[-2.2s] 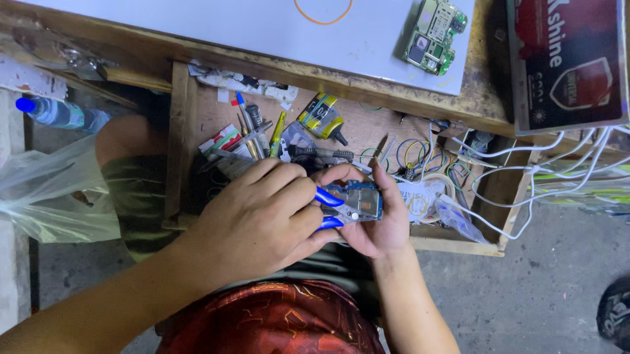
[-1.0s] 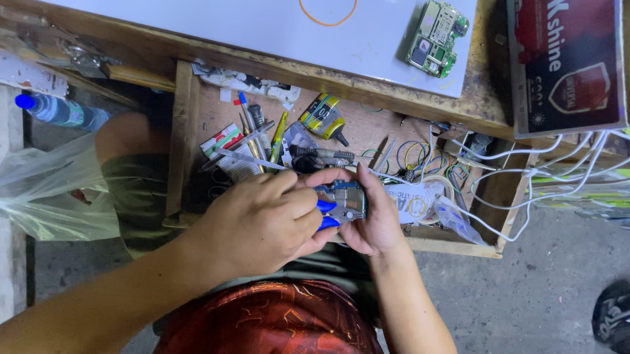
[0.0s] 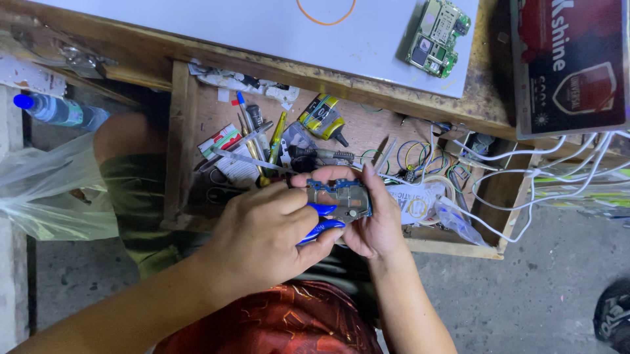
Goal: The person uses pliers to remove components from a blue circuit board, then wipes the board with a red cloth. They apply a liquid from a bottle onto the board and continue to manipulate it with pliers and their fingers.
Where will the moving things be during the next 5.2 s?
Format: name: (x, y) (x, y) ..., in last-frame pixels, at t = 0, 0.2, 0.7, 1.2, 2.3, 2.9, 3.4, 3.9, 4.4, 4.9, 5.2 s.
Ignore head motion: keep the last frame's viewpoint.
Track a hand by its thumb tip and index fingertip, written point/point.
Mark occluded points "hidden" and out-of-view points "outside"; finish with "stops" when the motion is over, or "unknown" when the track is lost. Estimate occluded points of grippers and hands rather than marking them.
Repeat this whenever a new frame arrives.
blue-handled cutting pliers: (329, 218) (327, 217) (318, 228) (335, 251) (338, 252) (335, 253) (303, 259) (299, 251) (325, 221) (329, 224) (332, 226)
blue circuit board: (342, 198) (344, 196) (353, 195) (370, 199) (371, 202) (369, 201) (341, 204) (357, 197) (352, 206) (349, 208) (348, 208)
left hand: (337, 237)/(312, 228) (333, 246)/(302, 236) (325, 258)/(307, 235) (344, 279)/(322, 258) (348, 276)/(323, 262) (346, 273)/(320, 266) (314, 275)/(301, 257) (304, 270)/(292, 258) (325, 254)/(304, 234) (330, 255)/(309, 234) (333, 255)/(311, 236)
right hand: (371, 163)/(318, 174) (399, 169)/(339, 169) (386, 185)/(353, 151) (412, 203)/(386, 172) (407, 212)/(389, 174) (417, 217)/(381, 167) (355, 217)/(337, 177) (397, 190)/(353, 154) (400, 171)/(329, 176) (396, 174)/(323, 179) (393, 173)/(322, 181)

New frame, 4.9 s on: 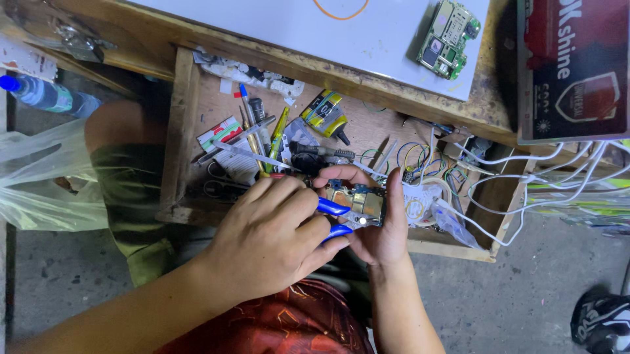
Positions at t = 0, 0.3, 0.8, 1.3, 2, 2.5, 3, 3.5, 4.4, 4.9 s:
blue-handled cutting pliers: (340, 218) (342, 220) (332, 227) (325, 226) (321, 213) (323, 215) (323, 217) (319, 219) (308, 231) (288, 253)
blue circuit board: (356, 203) (355, 202) (345, 208) (344, 208) (350, 189) (350, 186) (349, 187) (347, 188) (351, 199) (357, 241)
left hand: (340, 250)/(320, 227) (341, 249)/(320, 230) (337, 248)/(324, 231) (332, 242)/(330, 222) (327, 239)/(296, 227) (337, 241)/(306, 231) (335, 241)/(303, 236) (328, 245)/(298, 236) (322, 247)/(284, 240) (321, 274)/(269, 280)
right hand: (406, 170)/(331, 172) (403, 169)/(329, 174) (375, 186)/(323, 171) (375, 194)/(319, 169) (405, 171)/(350, 167) (402, 174)/(353, 167) (399, 179)/(353, 168) (388, 182)/(350, 166) (324, 238)/(384, 150) (351, 281)/(331, 239)

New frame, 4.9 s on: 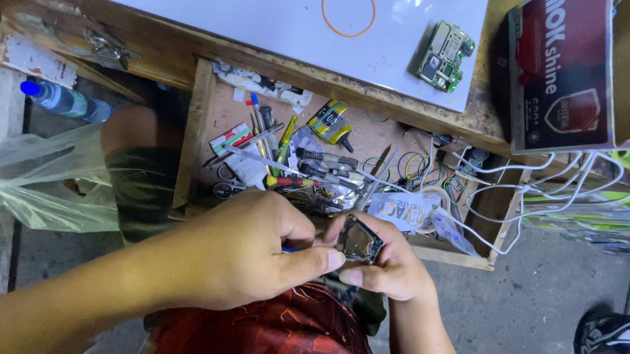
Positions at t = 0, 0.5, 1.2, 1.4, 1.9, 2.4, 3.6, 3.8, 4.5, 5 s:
blue-handled cutting pliers: (295, 248) (311, 230) (345, 236) (348, 238) (350, 245) (343, 233) (342, 230) (336, 234) (321, 224) (320, 227)
blue circuit board: (358, 242) (400, 243) (380, 217) (380, 216) (373, 223) (358, 230) (366, 214) (361, 222) (358, 228) (386, 235)
left hand: (327, 267)/(276, 274) (323, 251)/(281, 252) (360, 264)/(330, 253) (360, 267)/(331, 254) (359, 269)/(330, 261) (342, 242)/(339, 240) (351, 254)/(320, 249) (347, 251)/(331, 240) (337, 234)/(333, 219) (323, 249)/(313, 236)
right hand: (353, 279)/(333, 241) (454, 225)/(386, 228) (432, 220)/(372, 191) (430, 225)/(375, 192) (428, 222)/(362, 194) (416, 211)/(349, 209) (412, 208)/(352, 197) (412, 207)/(348, 203) (415, 205)/(350, 207) (439, 237)/(362, 208)

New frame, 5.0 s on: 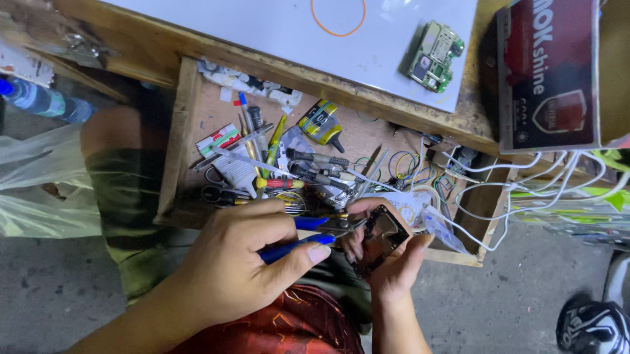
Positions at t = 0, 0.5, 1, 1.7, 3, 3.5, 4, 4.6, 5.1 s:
blue-handled cutting pliers: (315, 232) (340, 241) (339, 268) (340, 263) (346, 266) (345, 273) (340, 292) (329, 289) (331, 244)
blue circuit board: (380, 238) (360, 216) (357, 244) (388, 220) (405, 226) (413, 229) (413, 244) (403, 243) (372, 236)
left hand: (318, 254)/(307, 242) (331, 254)/(335, 233) (323, 272)/(333, 261) (347, 292)/(334, 268) (353, 295)/(340, 271) (354, 299)/(341, 280) (347, 310)/(320, 312) (329, 308)/(283, 309) (334, 279)/(321, 250)
right hand: (433, 239)/(355, 211) (410, 221)/(359, 188) (418, 216)/(316, 194) (416, 195)/(388, 189) (441, 215)/(419, 199) (459, 229)/(425, 199) (384, 296)/(424, 210) (397, 310)/(401, 209) (425, 245)/(350, 204)

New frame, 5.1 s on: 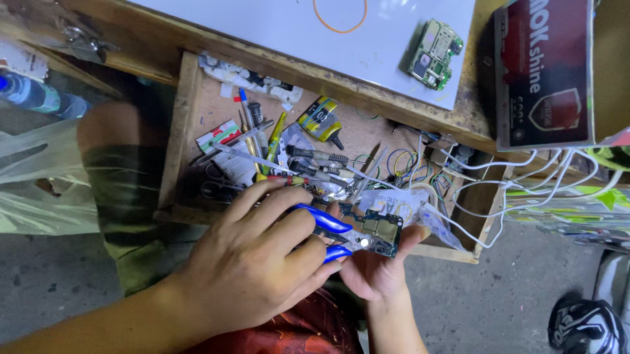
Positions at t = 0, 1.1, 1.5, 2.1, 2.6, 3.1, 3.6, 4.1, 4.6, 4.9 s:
blue-handled cutting pliers: (335, 236) (318, 250) (311, 237) (314, 236) (316, 233) (314, 235) (310, 243) (305, 245) (303, 234) (304, 231)
blue circuit board: (372, 230) (357, 247) (349, 235) (351, 222) (353, 221) (347, 220) (349, 230) (338, 251) (354, 232) (350, 233)
left hand: (338, 271)/(325, 241) (319, 273)/(310, 261) (316, 262)/(304, 245) (322, 260)/(318, 233) (325, 258)/(317, 231) (324, 257)/(305, 245) (317, 261)/(305, 254) (301, 250)/(304, 261) (313, 257)/(309, 238) (315, 258)/(312, 230)
right hand: (425, 239)/(350, 199) (401, 245)/(331, 230) (385, 226)/(321, 211) (392, 218)/(322, 193) (393, 218)/(328, 193) (391, 204)/(307, 192) (359, 239)/(347, 196) (365, 253)/(344, 215) (364, 255)/(356, 199) (358, 257)/(350, 199)

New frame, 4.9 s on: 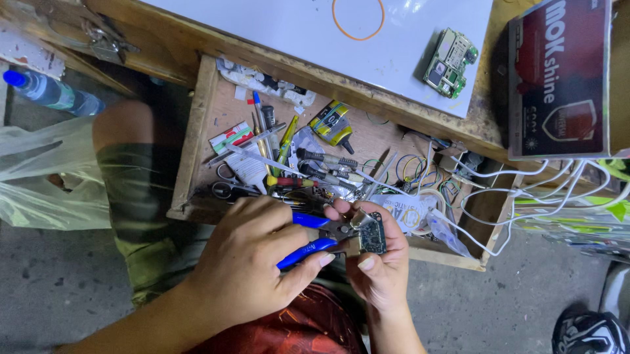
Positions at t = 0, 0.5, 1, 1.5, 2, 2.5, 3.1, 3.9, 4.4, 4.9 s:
blue-handled cutting pliers: (315, 234) (311, 241) (302, 245) (308, 236) (311, 237) (306, 236) (266, 179) (275, 178) stops
blue circuit board: (358, 237) (351, 246) (342, 254) (349, 239) (349, 239) (346, 240) (351, 233) (339, 220) (339, 217) (335, 227)
left hand: (325, 262)/(322, 233) (315, 262)/(302, 252) (303, 256)/(282, 261) (311, 256)/(301, 246) (316, 260)/(291, 252) (314, 253)/(291, 248) (278, 188)/(263, 187) (284, 190)/(267, 188) (282, 186)/(270, 179) (286, 189)/(275, 179)
right hand: (367, 262)/(359, 203) (364, 253)/(351, 209) (363, 254)/(340, 213) (354, 261)/(346, 205) (353, 257)/(357, 209) (370, 239)/(355, 203) (365, 239)/(379, 198) (347, 218)/(348, 187) (345, 214)/(344, 183) (342, 220)/(328, 190)

